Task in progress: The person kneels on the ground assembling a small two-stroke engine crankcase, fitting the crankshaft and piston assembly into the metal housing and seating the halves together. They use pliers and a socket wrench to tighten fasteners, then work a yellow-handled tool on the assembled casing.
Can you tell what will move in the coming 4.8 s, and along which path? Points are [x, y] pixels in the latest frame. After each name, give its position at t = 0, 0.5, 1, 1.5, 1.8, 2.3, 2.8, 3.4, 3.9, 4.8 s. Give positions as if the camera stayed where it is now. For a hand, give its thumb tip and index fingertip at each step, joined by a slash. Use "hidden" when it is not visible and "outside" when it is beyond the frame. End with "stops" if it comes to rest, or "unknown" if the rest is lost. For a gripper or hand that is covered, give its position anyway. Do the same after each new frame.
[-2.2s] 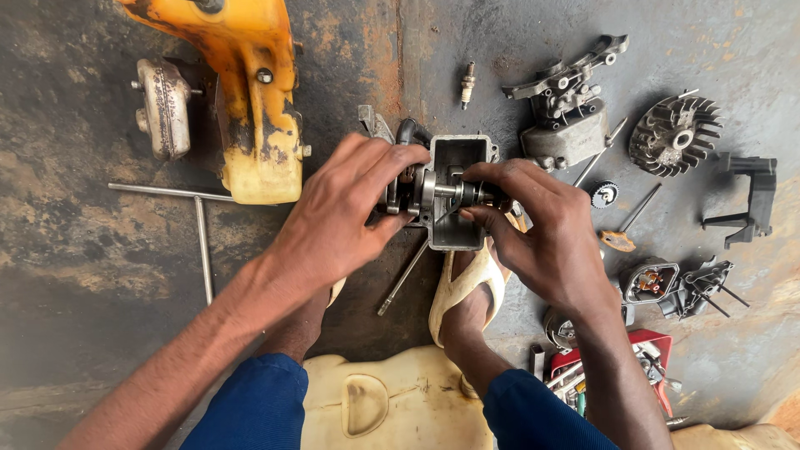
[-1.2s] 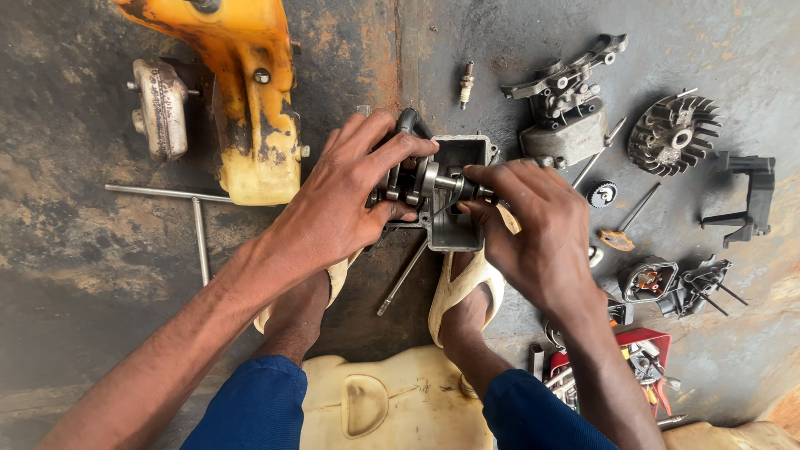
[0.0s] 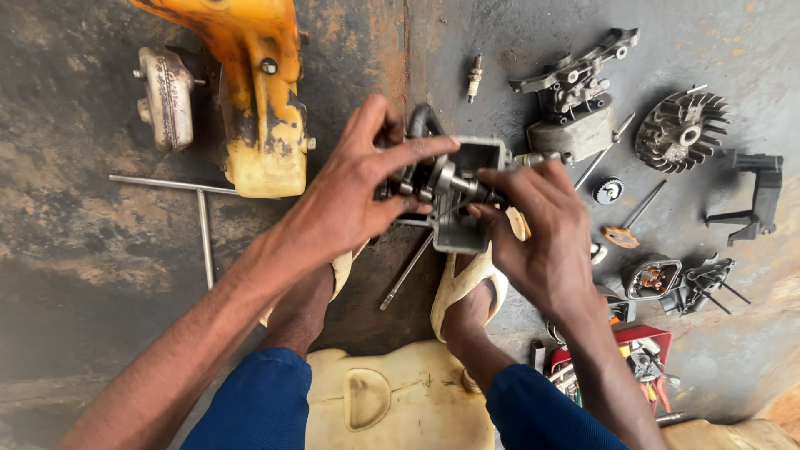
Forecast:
open aluminium crankcase housing: [460, 195] [464, 197] [465, 199] [464, 199] [465, 198] [463, 199] [464, 204] [465, 209] [473, 225] [475, 227]
steel crankshaft assembly: [448, 183] [452, 195] [452, 200] [449, 207] [447, 206] [445, 214] [444, 217] [443, 222] [460, 231] [472, 223]
left hand: [435, 213]/[460, 149] [422, 229]/[431, 152] [413, 228]/[426, 162] [393, 208]/[432, 163] [384, 211]/[432, 168] [389, 216]/[429, 180] [389, 222]/[435, 178] [408, 239]/[427, 195] [413, 225]/[454, 196] [421, 219]/[461, 176]
right hand: [480, 213]/[486, 176] [483, 217]/[484, 177] [483, 216]/[487, 181] [483, 215]/[485, 186] [480, 217]/[482, 186] [475, 227]/[479, 192] [473, 231]/[478, 195] [478, 239]/[478, 198] [488, 247]/[491, 211] [501, 241]/[502, 208]

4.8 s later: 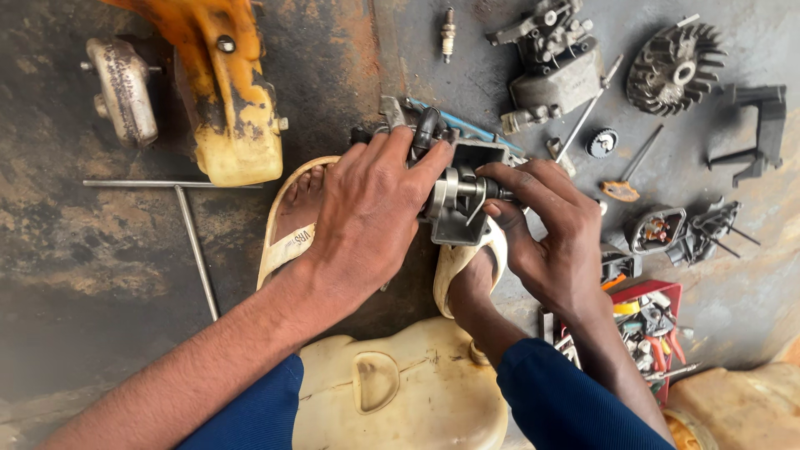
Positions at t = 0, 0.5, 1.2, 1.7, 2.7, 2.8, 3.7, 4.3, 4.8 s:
open aluminium crankcase housing: [461, 191] [458, 187] [455, 183] [450, 182] [448, 181] [448, 182] [448, 180] [439, 179] [437, 180]
steel crankshaft assembly: [458, 188] [457, 175] [446, 176] [441, 173] [439, 179] [439, 182] [435, 192] [419, 192] [415, 190]
left hand: [404, 190]/[440, 139] [408, 166]/[440, 133] [400, 183]/[430, 133] [392, 179]/[426, 122] [379, 193]/[413, 135] [393, 199]/[414, 146] [400, 210]/[415, 155] [392, 209]/[404, 157] [385, 214]/[400, 155]
right hand: [489, 204]/[487, 168] [487, 197]/[487, 161] [474, 199]/[477, 159] [470, 196]/[471, 157] [469, 200]/[468, 161] [469, 202]/[468, 166] [551, 173]/[547, 164] [401, 216]/[398, 191] [526, 201]/[536, 201]

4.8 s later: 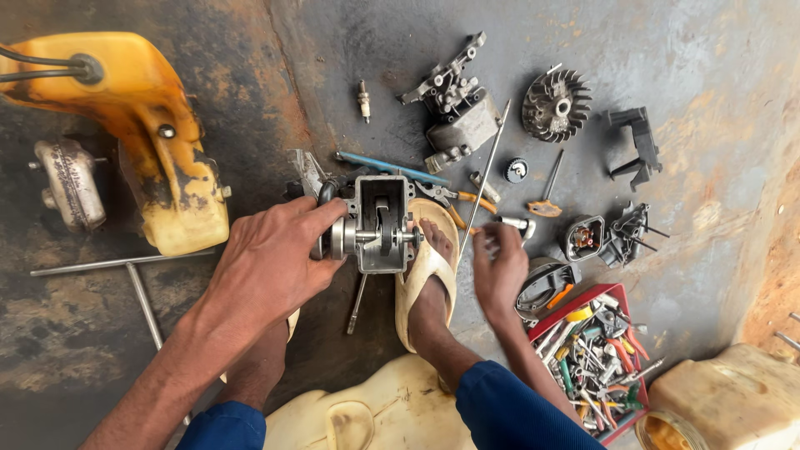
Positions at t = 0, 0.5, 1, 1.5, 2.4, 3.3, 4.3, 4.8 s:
open aluminium crankcase housing: [375, 224] [375, 222] [378, 221] [379, 221] [382, 221] [379, 220] [385, 211] [388, 208]
steel crankshaft assembly: [356, 236] [359, 228] [362, 223] [364, 223] [376, 224] [364, 220] [384, 215] [387, 206]
yellow-handled pliers: [452, 198] [452, 198] [452, 198] [452, 198] [469, 222] [453, 286] [392, 257] [388, 268]
left hand: [332, 261]/[338, 207] [335, 252]/[339, 201] [334, 247]/[340, 197] [327, 245]/[342, 190] [332, 253]/[356, 181] [320, 244]/[345, 181] [345, 248]/[370, 169] [347, 238]/[377, 166]
right hand: [466, 232]/[475, 230] [488, 232]/[485, 221] [486, 240]/[489, 227] [465, 244]/[467, 196] [479, 236]/[482, 223] [481, 338]/[481, 309] [404, 291]/[391, 277] [410, 305]/[397, 296]

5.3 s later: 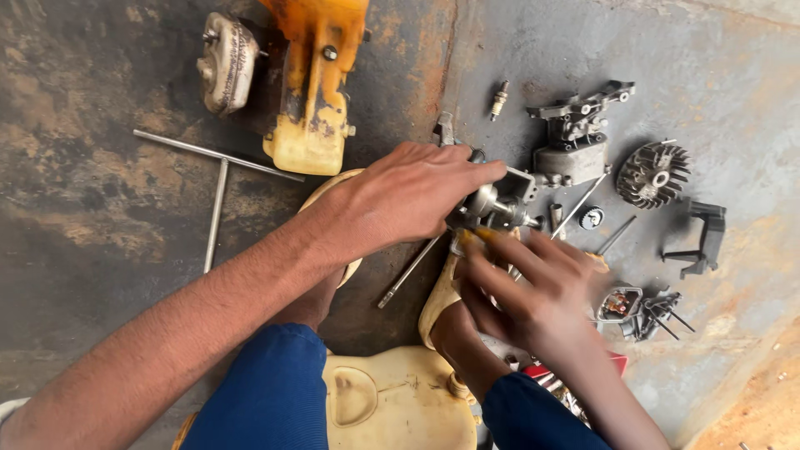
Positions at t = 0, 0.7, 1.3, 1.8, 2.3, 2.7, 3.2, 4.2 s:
steel crankshaft assembly: [490, 204] [490, 201] [488, 201] [489, 202] [486, 202] [483, 202] [483, 206] [474, 203]
yellow-handled pliers: [472, 240] [508, 243] [475, 235] [472, 228] [472, 229] [464, 226] [462, 228] [467, 238]
left hand: [441, 210]/[501, 161] [444, 211]/[497, 161] [443, 207]/[498, 160] [445, 206]/[504, 160] [440, 198]/[504, 155] [434, 210]/[494, 132] [438, 190]/[491, 161] [433, 201]/[493, 159]
right hand: [485, 282]/[485, 265] [506, 261]/[510, 259] [482, 269]/[485, 253] [466, 249]/[470, 242] [467, 247]/[466, 238] [460, 244]/[461, 237] [459, 246]/[461, 244] [467, 242]/[466, 241]

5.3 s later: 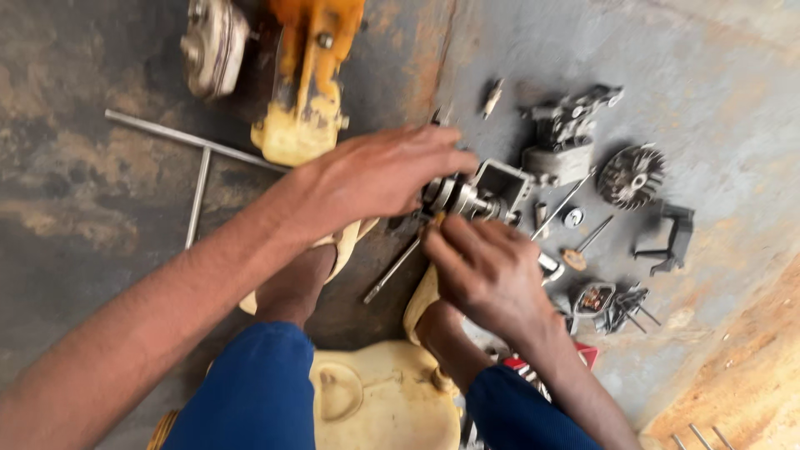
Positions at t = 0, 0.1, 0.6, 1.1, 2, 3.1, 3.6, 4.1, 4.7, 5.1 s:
open aluminium crankcase housing: [490, 200] [487, 199] [478, 207] [474, 206] [468, 206] [472, 213] stops
steel crankshaft assembly: [468, 200] [468, 201] [464, 204] [452, 203] stops
yellow-handled pliers: [438, 222] [447, 227] [574, 294] [504, 251] [492, 265] stops
left hand: [420, 196]/[483, 160] [418, 194]/[481, 159] [421, 222]/[460, 170] [418, 221]/[453, 167] [442, 201]/[465, 151] [437, 217]/[444, 194] [437, 206]/[434, 191] [421, 183]/[426, 167] [403, 192]/[409, 170] [407, 204]/[417, 178]
right hand: [453, 266]/[442, 243] [460, 270]/[443, 245] [624, 297]/[616, 310] [504, 262]/[518, 249] [461, 223]/[477, 193] [478, 242]/[493, 209] [471, 243]/[484, 210] [477, 240]/[495, 202] [475, 235]/[487, 206] [479, 238]/[492, 210]

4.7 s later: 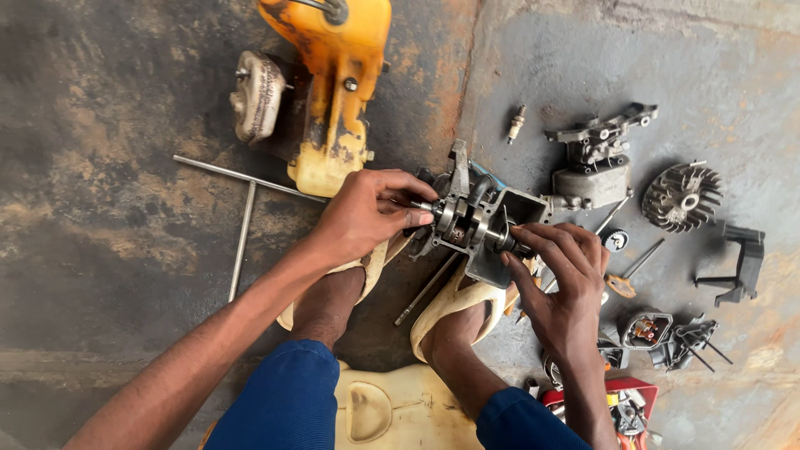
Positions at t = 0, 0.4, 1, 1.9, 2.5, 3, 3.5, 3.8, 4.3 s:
left hand: [430, 219]/[436, 197] [435, 229]/[444, 204] [437, 236]/[450, 212] [437, 238]/[453, 223] [443, 234]/[455, 218] [442, 229]/[453, 221] [443, 237]/[455, 212] [444, 236]/[454, 221] [452, 223]/[447, 197]
right hand: [504, 261]/[515, 232] [509, 264]/[521, 236] [518, 269]/[530, 236] [518, 274]/[529, 244] [517, 275]/[530, 243] [518, 272]/[530, 240] [513, 269]/[528, 236] stops

